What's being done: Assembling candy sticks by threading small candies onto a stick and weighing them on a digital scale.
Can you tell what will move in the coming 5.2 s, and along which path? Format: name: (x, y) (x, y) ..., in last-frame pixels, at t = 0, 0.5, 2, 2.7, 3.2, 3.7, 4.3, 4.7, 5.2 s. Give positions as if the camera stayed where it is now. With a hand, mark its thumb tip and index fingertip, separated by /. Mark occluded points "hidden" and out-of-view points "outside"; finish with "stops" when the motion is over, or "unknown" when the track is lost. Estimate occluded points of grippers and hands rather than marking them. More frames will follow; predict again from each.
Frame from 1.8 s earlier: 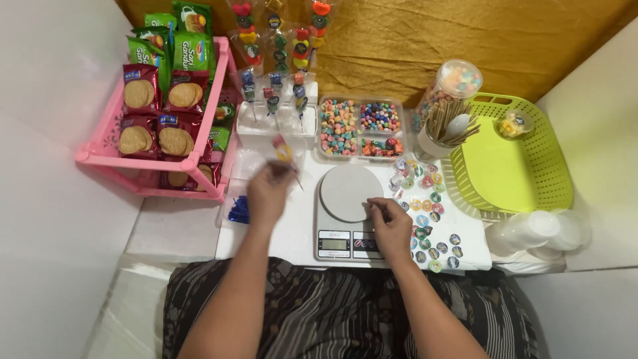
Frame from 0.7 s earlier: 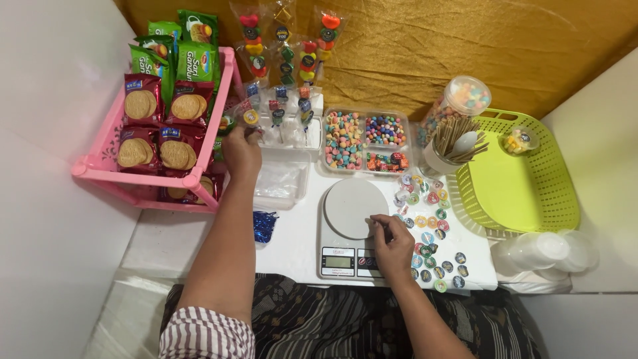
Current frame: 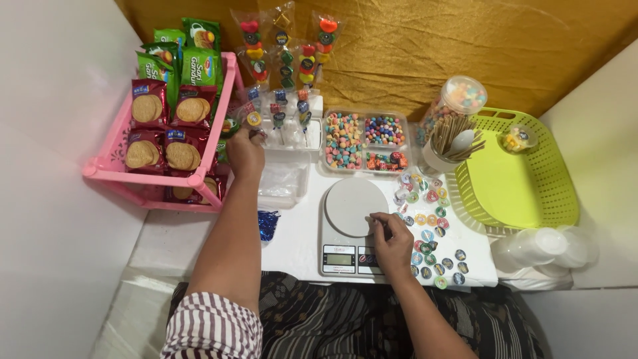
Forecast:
wrapped candy stick with yellow label: (254, 119) (250, 118) (241, 117) (241, 117) (250, 122) (258, 122) stops
left hand: (263, 137)/(258, 133) (262, 136)/(255, 132) (319, 214)/(321, 200) (258, 133)/(246, 134) (259, 134)/(253, 133) (264, 135)/(258, 131) (262, 139)/(259, 130) (264, 139)/(255, 129) (265, 163)/(255, 153)

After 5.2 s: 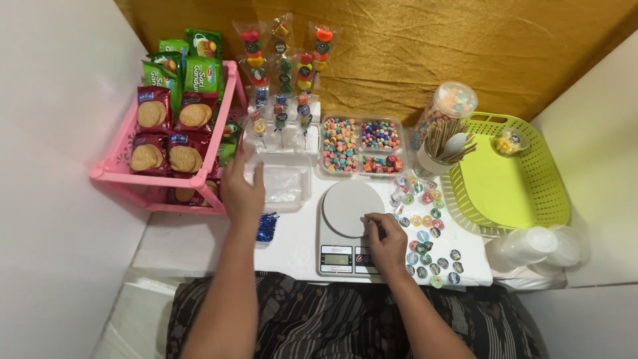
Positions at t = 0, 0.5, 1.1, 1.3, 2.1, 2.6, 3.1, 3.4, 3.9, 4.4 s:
pair of wooden skewers: hidden hidden hidden hidden hidden hidden hidden hidden (461, 132) (456, 171)
left hand: (263, 165)/(253, 155) (321, 223)/(323, 204) (316, 215)/(320, 206) (319, 215)/(320, 211) (317, 209)/(320, 209) stops
right hand: (372, 221)/(366, 218) (375, 222)/(367, 216) (431, 149)/(431, 144) (442, 149)/(440, 140) (477, 141)/(475, 134) (456, 153)/(450, 147) (444, 141)/(445, 135) (442, 141)/(443, 132) (474, 125)/(473, 121) (469, 177)/(476, 176)

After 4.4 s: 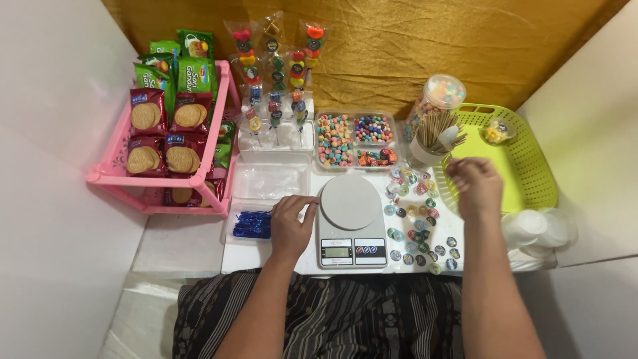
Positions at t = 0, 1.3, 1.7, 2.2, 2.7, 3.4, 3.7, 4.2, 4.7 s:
pair of wooden skewers: (450, 160) (377, 213) (385, 201) (386, 199) (375, 205) (356, 212) (354, 213) (349, 216) (350, 217)
blue candy piece: hidden hidden hidden (377, 145) (355, 173) (332, 207) (328, 205) (320, 199) (324, 200)
red candy piece: hidden hidden hidden (385, 143) (350, 170) (327, 207) (323, 208) hidden hidden
left hand: (314, 202)/(317, 202) (377, 156)/(379, 153) (385, 158)/(379, 154) (385, 151)/(384, 143) (351, 174)/(347, 164) (331, 213)/(329, 199) (330, 212)/(328, 199) (321, 205)/(316, 198) (322, 204)/(319, 199)
right hand: (462, 165)/(469, 164) (384, 232)/(379, 225) (388, 226)/(380, 223) (386, 227)/(379, 223) (384, 228)/(377, 225) (380, 229)/(373, 226) (379, 230)/(371, 227) stops

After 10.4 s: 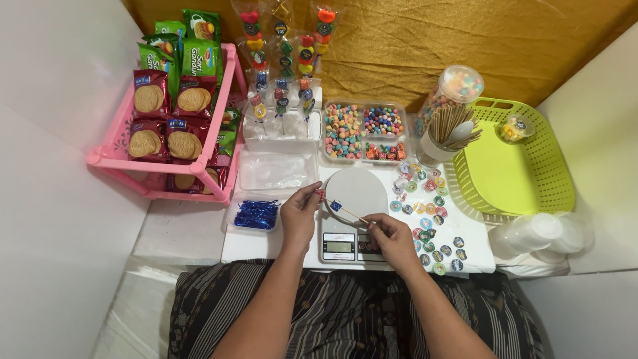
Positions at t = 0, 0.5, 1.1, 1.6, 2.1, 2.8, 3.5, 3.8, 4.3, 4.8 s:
red candy piece: (321, 193) (326, 196) (329, 198) (331, 200) (333, 201) (334, 198) (334, 203) stops
left hand: (319, 195)/(320, 184) (325, 198)/(327, 186) (326, 200)/(315, 180) (330, 201)/(318, 181) (332, 203)/(320, 184) (324, 194)/(330, 190) (334, 201)/(339, 205) stops

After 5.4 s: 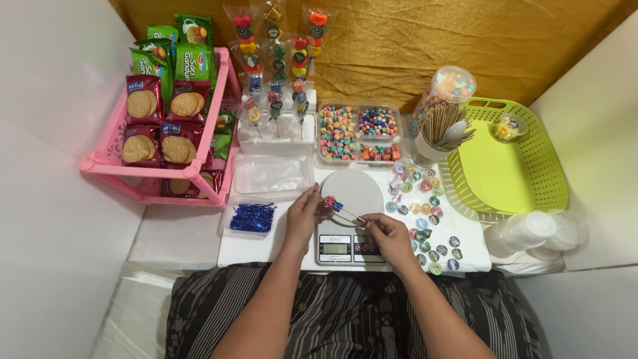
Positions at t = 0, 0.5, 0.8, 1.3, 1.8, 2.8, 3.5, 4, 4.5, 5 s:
pair of wooden skewers: (349, 214) (349, 213) (351, 211) (359, 220) (362, 221) (362, 221) (362, 220) (353, 213) stops
green candy piece: hidden hidden hidden hidden hidden hidden (379, 145) (367, 143) (323, 205) (322, 200)
left hand: (316, 192)/(318, 188) (308, 203)/(315, 194) (320, 191)/(325, 187) (378, 154)/(387, 149) (381, 152)/(379, 148) (378, 157)/(379, 155) (377, 152)/(380, 150) (369, 150)/(363, 137) (324, 211)/(319, 206) (319, 205)/(318, 197)

